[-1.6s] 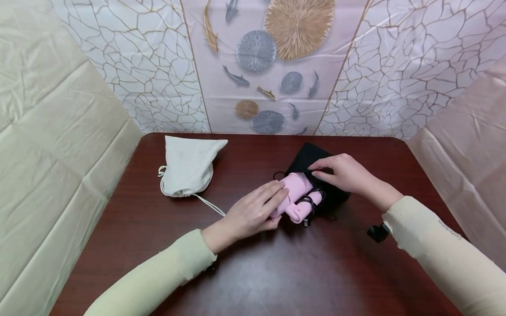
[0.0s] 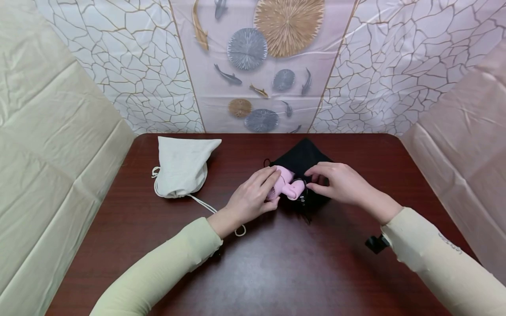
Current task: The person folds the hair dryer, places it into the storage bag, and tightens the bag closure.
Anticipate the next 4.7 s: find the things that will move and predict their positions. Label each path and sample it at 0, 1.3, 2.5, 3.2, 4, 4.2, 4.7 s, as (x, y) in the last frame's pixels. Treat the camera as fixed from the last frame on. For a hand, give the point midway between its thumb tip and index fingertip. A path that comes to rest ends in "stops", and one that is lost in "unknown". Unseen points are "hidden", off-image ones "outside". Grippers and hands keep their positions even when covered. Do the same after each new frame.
pink folding hair dryer: (285, 183) (288, 184) (277, 191) (274, 190) (280, 184) (279, 182) (276, 182)
black drawstring bag: (304, 171) (308, 176) (309, 181) (309, 181) (307, 181) (308, 181) (303, 182)
left hand: (283, 184) (288, 182) (276, 189) (270, 189) (281, 182) (280, 180) (278, 178)
right hand: (311, 181) (305, 178) (296, 189) (295, 187) (297, 180) stops

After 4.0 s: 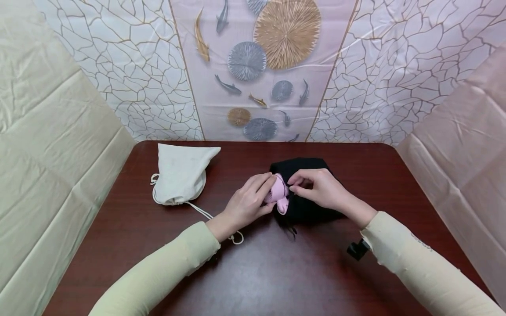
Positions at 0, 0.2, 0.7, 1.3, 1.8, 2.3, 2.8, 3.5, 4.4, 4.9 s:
pink folding hair dryer: (278, 191) (277, 189) (274, 189) (276, 193) (274, 196) (275, 196) (283, 198) (290, 206) (287, 208) (288, 211)
left hand: (279, 189) (278, 187) (276, 185) (284, 189) (277, 189) (280, 188) (282, 189) (273, 201) (267, 200) (266, 208)
right hand: (295, 187) (294, 188) (293, 187) (292, 190) (293, 193) (294, 195) (296, 195) (311, 203) (315, 229) (320, 221)

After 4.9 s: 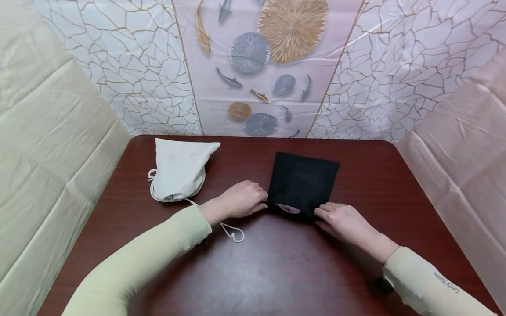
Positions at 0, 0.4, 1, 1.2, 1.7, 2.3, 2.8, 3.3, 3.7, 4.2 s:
pink folding hair dryer: (289, 209) (294, 210) (295, 212) (296, 213) (301, 191) hidden hidden hidden hidden hidden
black drawstring bag: (302, 185) (300, 185) (300, 186) (301, 186) (303, 176) (304, 179) (305, 183) (304, 184) (300, 182) (279, 172)
left hand: (267, 206) (271, 211) (273, 211) (272, 211) (272, 188) (245, 191) (246, 199) (247, 203) (242, 192) (212, 195)
right hand: (322, 219) (329, 219) (334, 221) (340, 223) (365, 197) (396, 210) (379, 204) (333, 197) (310, 198) (289, 188)

